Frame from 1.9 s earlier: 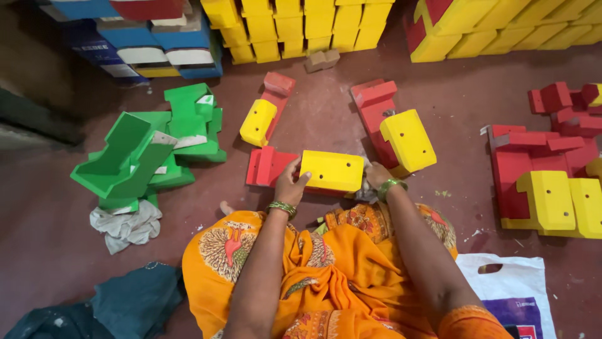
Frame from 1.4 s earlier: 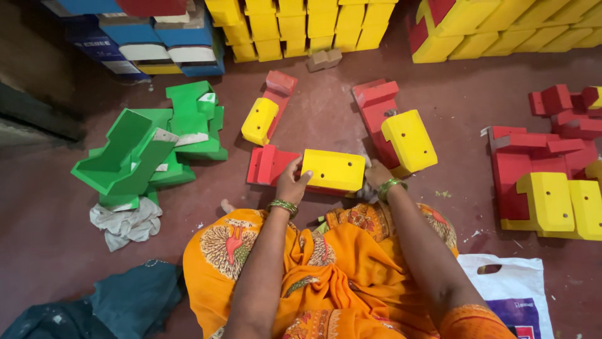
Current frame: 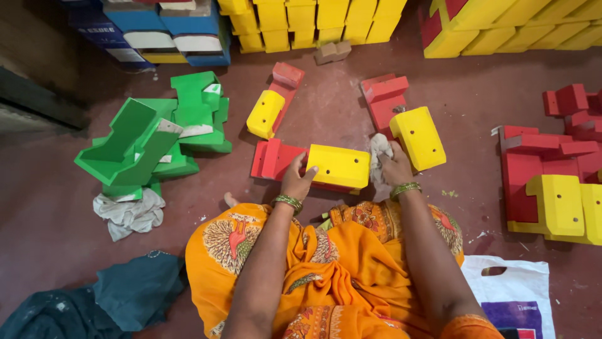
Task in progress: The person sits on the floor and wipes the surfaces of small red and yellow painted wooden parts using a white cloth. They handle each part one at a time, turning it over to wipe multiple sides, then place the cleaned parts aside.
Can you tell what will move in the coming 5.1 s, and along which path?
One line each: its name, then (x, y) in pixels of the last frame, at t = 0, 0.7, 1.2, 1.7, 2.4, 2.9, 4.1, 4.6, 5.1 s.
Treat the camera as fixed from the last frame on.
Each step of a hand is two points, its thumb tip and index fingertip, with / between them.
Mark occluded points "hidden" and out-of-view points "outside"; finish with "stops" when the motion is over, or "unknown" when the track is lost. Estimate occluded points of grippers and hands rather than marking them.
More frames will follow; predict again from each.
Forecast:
white wiping cloth: (379, 155) (375, 164) (348, 158) (349, 149) (341, 148) (358, 148) (359, 140) (315, 149) (324, 154)
left hand: (318, 164)/(306, 148) (324, 177)/(310, 153) (337, 187)/(314, 161) (337, 192)/(314, 166) (338, 188)/(314, 166) (338, 187)/(315, 164) (345, 182)/(320, 163) (345, 183)/(323, 161) (342, 176)/(327, 154)
right hand: (376, 154)/(373, 147) (359, 175)/(363, 148) (345, 166)/(346, 151) (349, 153)/(351, 149) (337, 151)/(342, 150) (357, 152)/(359, 147) (362, 142)/(370, 136) (315, 156)/(309, 147) (328, 160)/(319, 155)

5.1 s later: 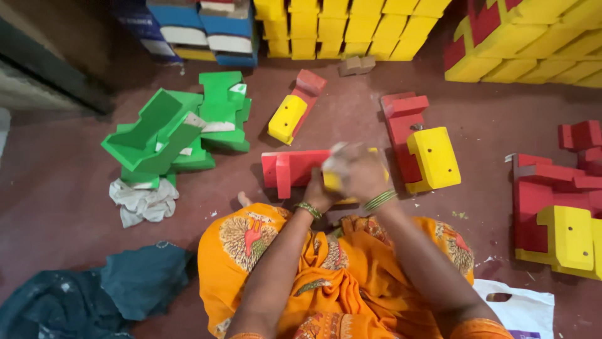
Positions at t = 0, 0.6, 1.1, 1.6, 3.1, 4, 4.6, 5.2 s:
red and yellow wooden toy truck: (324, 172) (320, 171) (319, 172) (317, 172) (313, 166) (335, 155) (343, 154) (344, 151)
white wiping cloth: (337, 163) (346, 176) (382, 168) (379, 168) (361, 160) (334, 193) (346, 187) (342, 199)
left hand: (351, 187)/(338, 164) (345, 188)/(321, 169) (342, 191)/(319, 170) (341, 192)/(320, 171) (317, 163)/(298, 142) (306, 167)/(287, 171) (311, 164)/(297, 171) (311, 162)/(306, 172)
right hand: (341, 169)/(332, 164) (346, 195)/(339, 180) (384, 153)/(380, 151) (375, 160)/(370, 161) (360, 172)/(357, 160) (333, 188)/(331, 180) (344, 183)/(348, 172) (332, 190)/(336, 182)

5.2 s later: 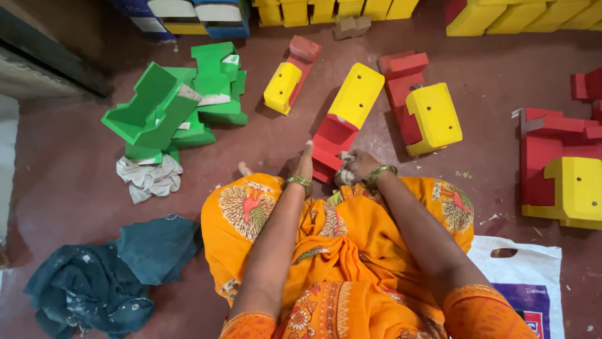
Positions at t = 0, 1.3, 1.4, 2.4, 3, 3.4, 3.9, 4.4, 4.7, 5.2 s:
red and yellow wooden toy truck: (345, 121) (351, 110) (350, 109) (350, 110) (351, 109) (352, 110) (352, 111) (351, 113) (348, 112) (342, 119)
white wiping cloth: (345, 169) (365, 135) (333, 148) (317, 165) (325, 147) (349, 144) (362, 149) (377, 135) (378, 138) (367, 146)
left hand: (312, 134)/(308, 145) (319, 130)/(304, 136) (308, 127)/(300, 134) (295, 130)/(289, 127) (303, 131)/(298, 127) (307, 131)/(301, 127) (307, 130)/(301, 126) (344, 173)/(349, 144) (346, 170)/(344, 147) (338, 175)/(336, 152)
right hand: (335, 160)/(339, 153) (368, 135)/(371, 120) (339, 160)/(336, 145) (322, 177)/(311, 159) (327, 164)/(318, 155) (358, 156)/(347, 145) (372, 157)/(366, 151) (379, 137)/(378, 126) (376, 139)/(382, 126) (368, 162)/(368, 149)

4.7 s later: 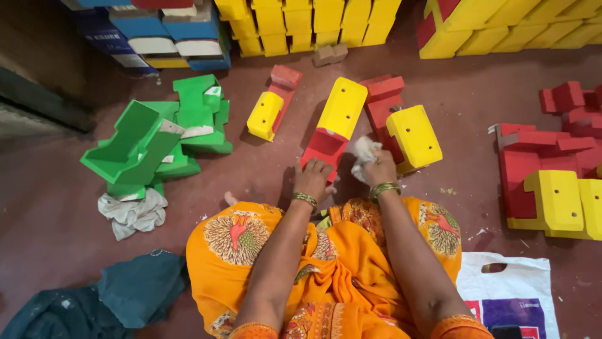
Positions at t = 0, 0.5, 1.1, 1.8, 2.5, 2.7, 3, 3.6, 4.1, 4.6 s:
red and yellow wooden toy truck: (333, 133) (328, 140) (334, 141) (311, 169) (315, 166) (321, 164) (312, 164) (302, 150) (293, 152) (290, 153)
white wiping cloth: (364, 157) (354, 165) (368, 151) (354, 145) (366, 142) (327, 166) (298, 182) (255, 178) (350, 140) (310, 159)
left hand: (335, 190)/(332, 167) (328, 196)/(324, 173) (343, 197)/(338, 176) (305, 172)/(303, 165) (300, 165)/(302, 162) (291, 161)/(298, 160) (267, 153)/(280, 157) (250, 151)/(272, 150) (244, 151)/(265, 148) (237, 154)/(255, 148)
right hand: (362, 158)/(367, 145) (356, 181)/(356, 168) (370, 155)/(370, 144) (353, 161)/(355, 144) (361, 155)/(366, 134) (325, 190)/(323, 177) (299, 200)/(298, 188) (269, 195)/(255, 185) (341, 153)/(350, 134) (318, 172)/(315, 156)

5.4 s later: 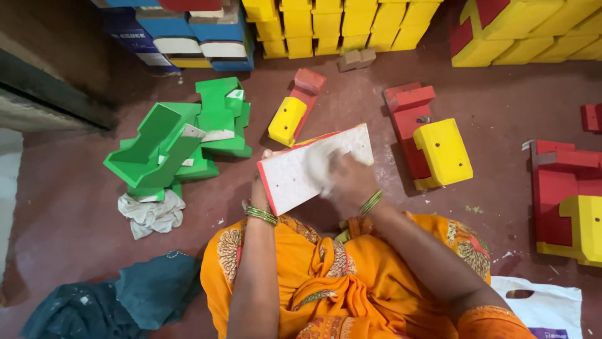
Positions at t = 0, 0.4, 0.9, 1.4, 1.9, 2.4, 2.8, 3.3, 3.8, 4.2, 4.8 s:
red and yellow wooden toy truck: (314, 168) (322, 177) (322, 174) (322, 168) (324, 179) (335, 189) (334, 187) (328, 192) (333, 159) (325, 172) (442, 141)
white wiping cloth: (323, 166) (387, 142) (379, 169) (264, 224) (377, 185) (363, 224) (366, 217) (366, 217) (366, 217) (366, 217) (347, 209)
left hand: (266, 155)/(286, 157) (280, 160)/(289, 161) (278, 151)/(289, 160) (286, 160)/(298, 163) (284, 160)/(294, 165) (310, 182)/(309, 170) (317, 191)/(314, 177) (324, 200)/(326, 182) (280, 166)/(254, 150) (314, 170)/(310, 165) (364, 212)/(359, 167)
right hand: (327, 188)/(330, 173) (383, 138)/(384, 134) (377, 153)/(372, 150) (283, 222)/(267, 209) (381, 170)/(373, 169) (350, 218)/(353, 195) (365, 172)/(382, 156) (341, 185)/(342, 150) (352, 161)/(383, 143) (345, 193)/(377, 170) (417, 202)/(488, 163)

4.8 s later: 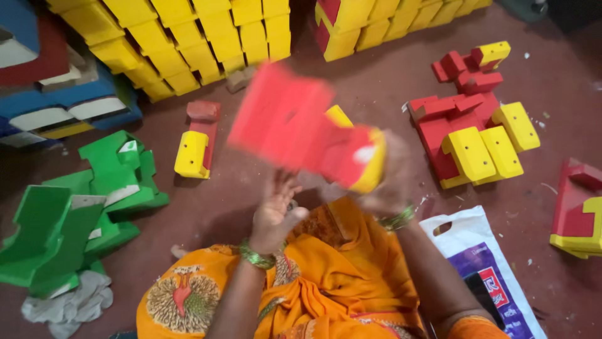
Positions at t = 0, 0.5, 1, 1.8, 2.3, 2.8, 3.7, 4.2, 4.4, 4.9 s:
red and yellow wooden toy truck: (306, 132) (414, 148) (419, 156) (426, 146) stops
white wiping cloth: (275, 216) (278, 215) (279, 216) (258, 190) (213, 195) (228, 226) (224, 183) (205, 208) (233, 188) (250, 174)
red and yellow wooden toy truck: (339, 118) (339, 118) (339, 118) (312, 137) (251, 182) stops
left hand: (297, 211)/(280, 172) (295, 223)/(286, 208) (294, 227)/(284, 212) (261, 196)/(255, 188) (220, 193)/(210, 189) (232, 201)/(219, 187) (208, 197)/(202, 184) (207, 182)/(206, 175) (229, 173)/(235, 163) (249, 191)/(229, 175)
right hand: (335, 185)/(372, 132) (403, 172)/(445, 143) (409, 183)/(420, 146) (319, 169)/(342, 120) (255, 199)/(254, 162) (262, 237)/(236, 231) (263, 200)/(247, 195) (242, 224)/(227, 221) (262, 176)/(250, 158) (283, 172)/(282, 158)

